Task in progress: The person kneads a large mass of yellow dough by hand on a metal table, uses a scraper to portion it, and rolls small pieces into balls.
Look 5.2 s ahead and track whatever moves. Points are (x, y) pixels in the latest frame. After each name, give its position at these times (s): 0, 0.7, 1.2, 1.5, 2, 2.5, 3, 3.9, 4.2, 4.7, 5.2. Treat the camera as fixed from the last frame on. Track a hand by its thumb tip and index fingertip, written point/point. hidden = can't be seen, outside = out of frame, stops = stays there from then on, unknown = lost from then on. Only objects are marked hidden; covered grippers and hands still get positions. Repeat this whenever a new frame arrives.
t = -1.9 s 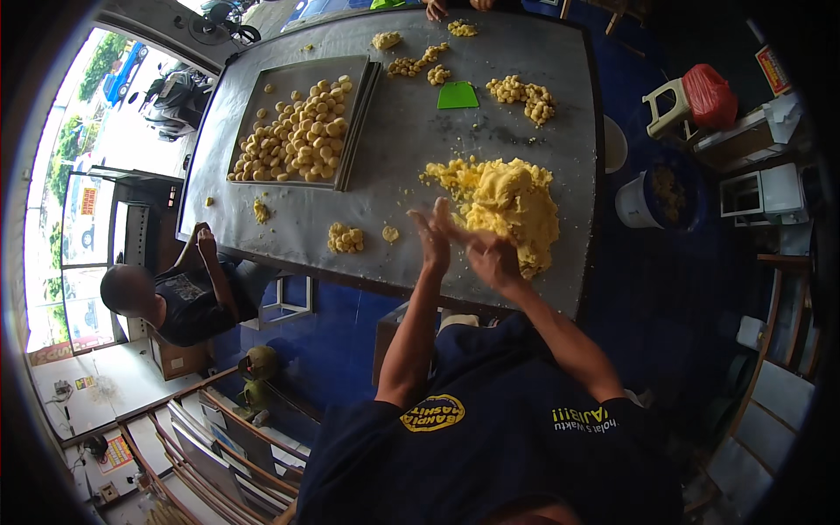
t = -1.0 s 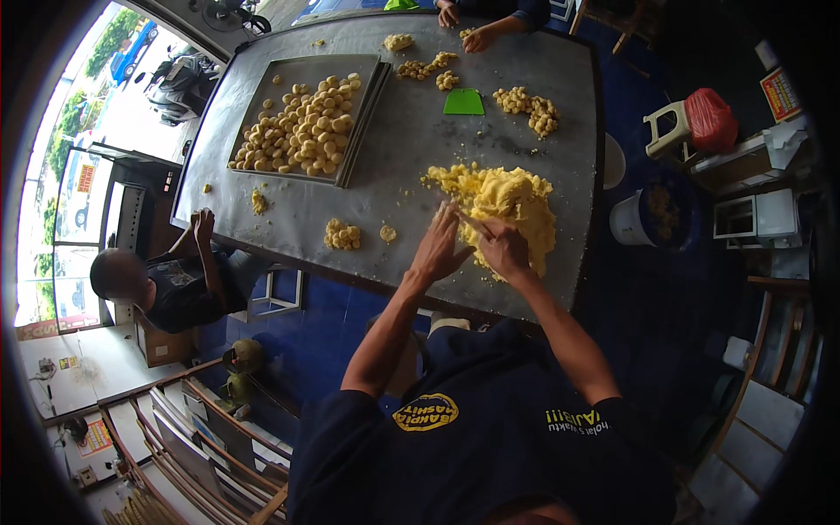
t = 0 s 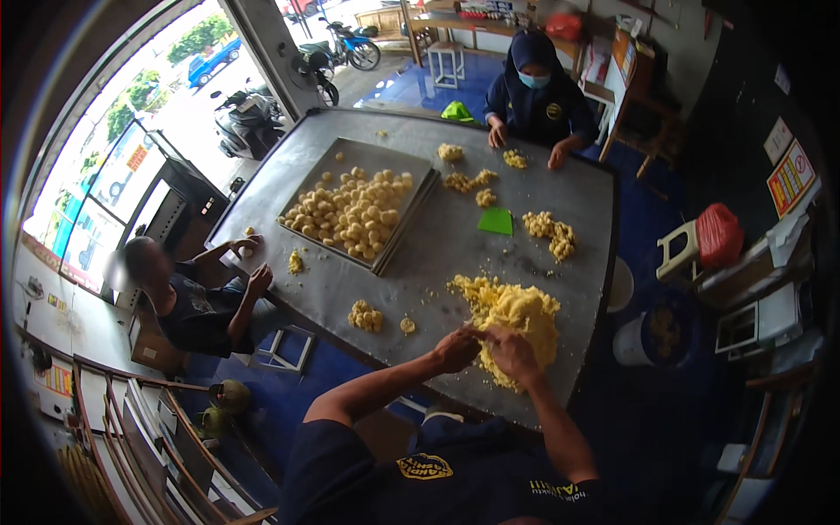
red plastic dough scraper: (480, 335) (519, 321) (513, 327) (500, 330) (522, 335) (509, 334) (517, 333) (492, 321) (515, 331) (519, 318) (534, 327)
left hand: (475, 365)/(478, 352) (498, 343)/(503, 329) (470, 316)/(496, 325) (463, 310)/(496, 320) (444, 318)/(486, 317) (458, 323)/(485, 323) (483, 314)/(511, 328) (483, 330)/(484, 329) (509, 347)/(508, 335) (515, 324)/(514, 315) (517, 345)/(513, 337)
right hand: (492, 343)/(491, 333) (521, 337)/(527, 330) (507, 348)/(512, 342) (497, 349)/(504, 346) (517, 351)/(521, 345) (507, 348)/(514, 343) (512, 348)/(520, 340) (544, 307)/(513, 309) (539, 297)/(505, 302) (553, 306)/(528, 311) (551, 305)/(531, 304)

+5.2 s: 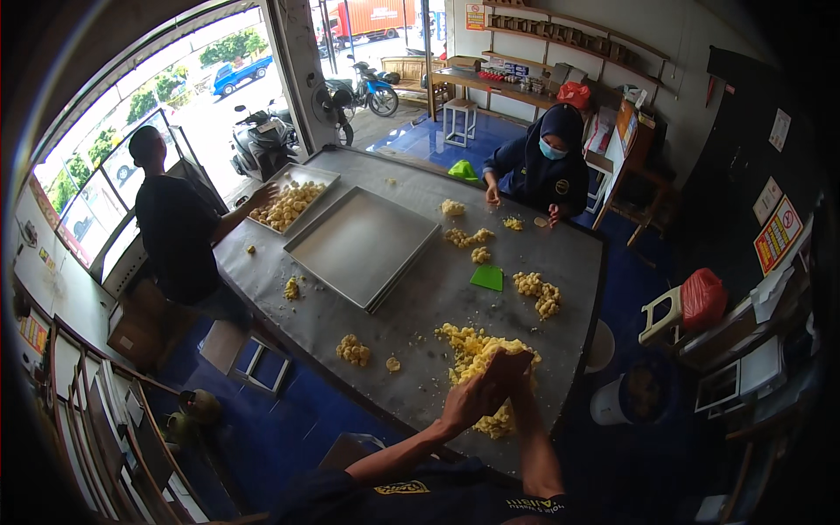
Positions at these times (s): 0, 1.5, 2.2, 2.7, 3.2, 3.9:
red plastic dough scraper: (507, 370) (480, 363) (484, 368) (462, 368) (469, 371) (458, 369)
left hand: (489, 386)/(486, 379) (477, 374)/(471, 367) (474, 378)/(467, 373) (459, 372)/(453, 367) (453, 377)/(457, 377) (449, 380)/(450, 375)
right hand: (523, 355)/(504, 353) (507, 355)/(489, 352) (500, 351)/(482, 349) (502, 354)/(486, 353) (515, 360)/(503, 357) (506, 359)/(494, 356)

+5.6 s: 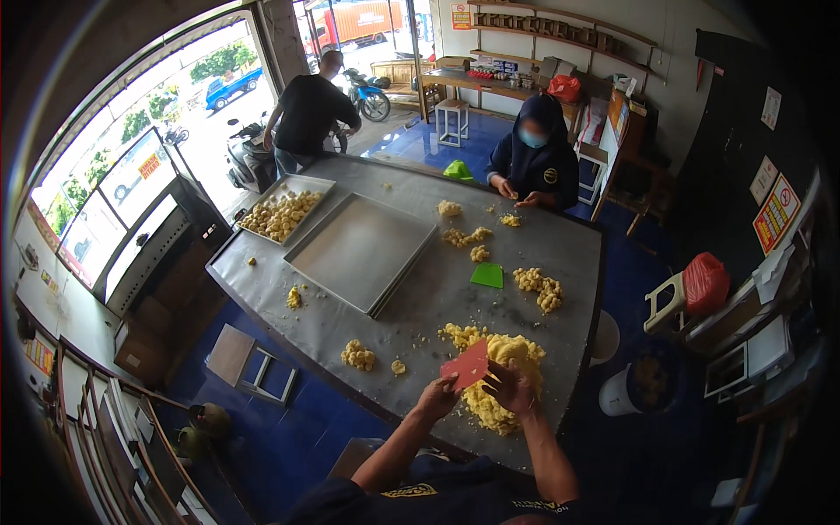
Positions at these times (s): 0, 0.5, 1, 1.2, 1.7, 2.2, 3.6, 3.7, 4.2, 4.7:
left hand: (457, 379)/(459, 376) (454, 369)/(446, 363) (459, 372)/(458, 368) (454, 372)/(458, 372) (450, 368)/(441, 363) (467, 386)/(469, 382) (461, 372)/(464, 371) (461, 370)/(464, 369) (465, 385)/(466, 381) (471, 373)/(461, 363)
right hand: (513, 360)/(489, 360) (489, 373)/(488, 370) (505, 359)/(485, 361) (515, 360)/(488, 360) (478, 374)/(482, 376) (484, 345)/(493, 331) (507, 359)/(500, 354) (512, 358)/(507, 353) (505, 360)/(498, 360) (493, 363)/(499, 362)

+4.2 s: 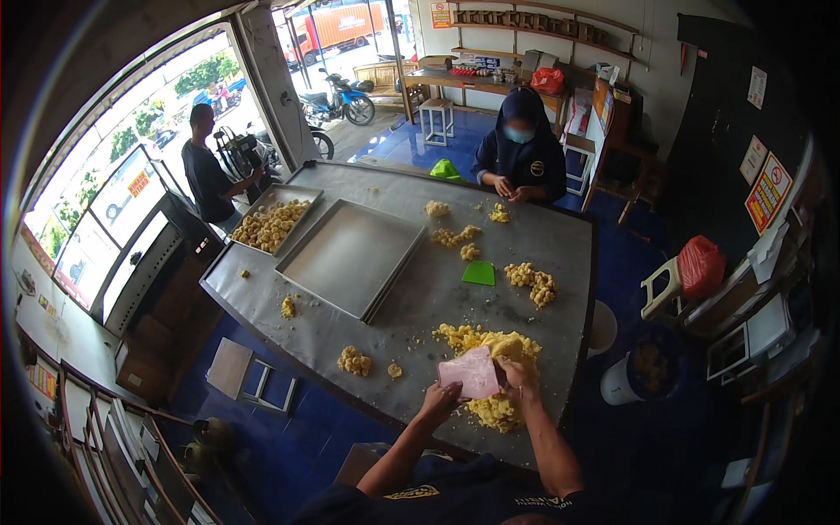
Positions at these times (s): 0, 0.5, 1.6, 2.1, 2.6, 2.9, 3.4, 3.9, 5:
red plastic dough scraper: (470, 374) (469, 363) (473, 356) (480, 365) (557, 383) (561, 424) (474, 312) (454, 350) (446, 374)
left hand: (464, 385)/(464, 381) (468, 373)/(458, 363) (462, 364)/(454, 353) (481, 386)/(474, 372) (450, 408)/(435, 402) (460, 403)/(447, 391) (422, 390)/(415, 380) (408, 378)/(396, 368) (387, 384)/(386, 382)
right hand: (503, 358)/(495, 358) (490, 362)/(497, 360) (492, 364)/(500, 381) (485, 380)/(489, 370) (557, 390)/(557, 386) (564, 422)/(564, 421) (493, 320)/(481, 311) (474, 341)/(455, 345) (459, 362)/(449, 366)

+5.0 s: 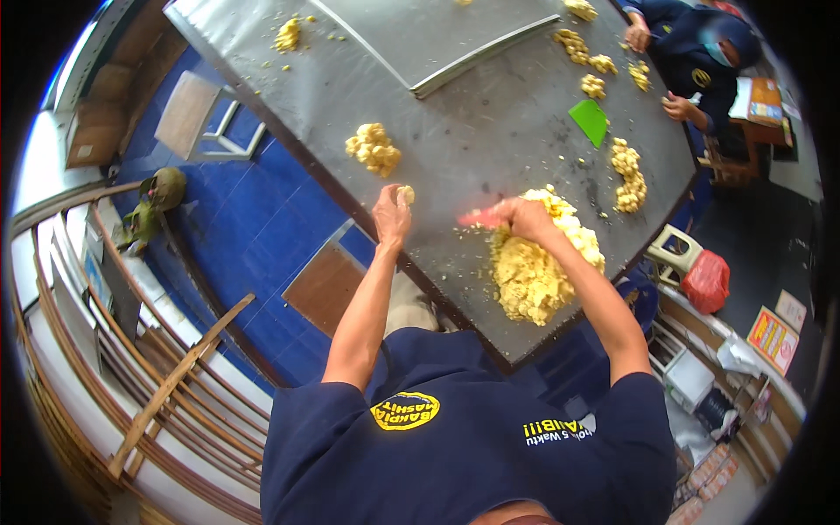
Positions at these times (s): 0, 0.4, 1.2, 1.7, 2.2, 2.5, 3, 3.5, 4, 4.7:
red plastic dough scraper: (486, 217) (555, 185) (507, 219) (498, 227) (473, 256) (470, 225) (452, 266) (452, 295) (437, 291) (462, 292)
small flat dough disc: (406, 194) (435, 173) stops
left hand: (402, 191)/(399, 186) (432, 177)/(430, 166) (416, 221)/(416, 211) (411, 228)/(411, 220) (388, 251)/(389, 245) (366, 282)/(366, 275) (388, 294)/(389, 285) (443, 296)/(439, 292) (421, 287)/(418, 293) (430, 250)/(430, 265)
right hand: (510, 213)/(495, 209) (580, 202)/(564, 186) (525, 211)/(522, 212) (496, 231)/(498, 233) (479, 269)/(472, 265) (474, 235)/(468, 232) (461, 284)/(458, 265) (453, 316)/(453, 291) (429, 301)/(430, 282) (477, 312)/(473, 294)

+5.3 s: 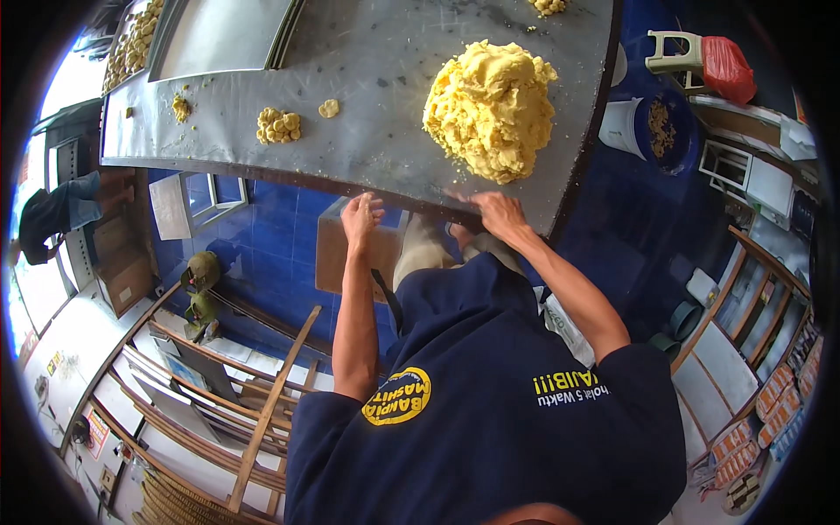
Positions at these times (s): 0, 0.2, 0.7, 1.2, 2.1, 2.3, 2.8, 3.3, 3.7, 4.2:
red plastic dough scraper: (462, 198) (473, 200) (385, 173) (368, 142) (539, 31) (524, 37) (507, 15) (511, 26) (526, 25) (526, 25)
left hand: (366, 194)/(371, 195) (364, 197)/(369, 196) (346, 205)/(350, 203) (326, 180)/(302, 176) (439, 143)/(431, 135) (411, 152)/(407, 150) (400, 150)/(399, 150) (409, 150)/(408, 148) (415, 174)/(414, 171) (433, 186)/(431, 181)
right hand: (491, 209)/(481, 204) (487, 207)/(478, 201) (407, 185)/(402, 176) (381, 156)/(382, 147) (560, 40)/(560, 37) (548, 37)/(545, 36) (531, 15)/(542, 15) (523, 33)/(541, 33) (572, 148)/(571, 144) (521, 169)/(518, 160)

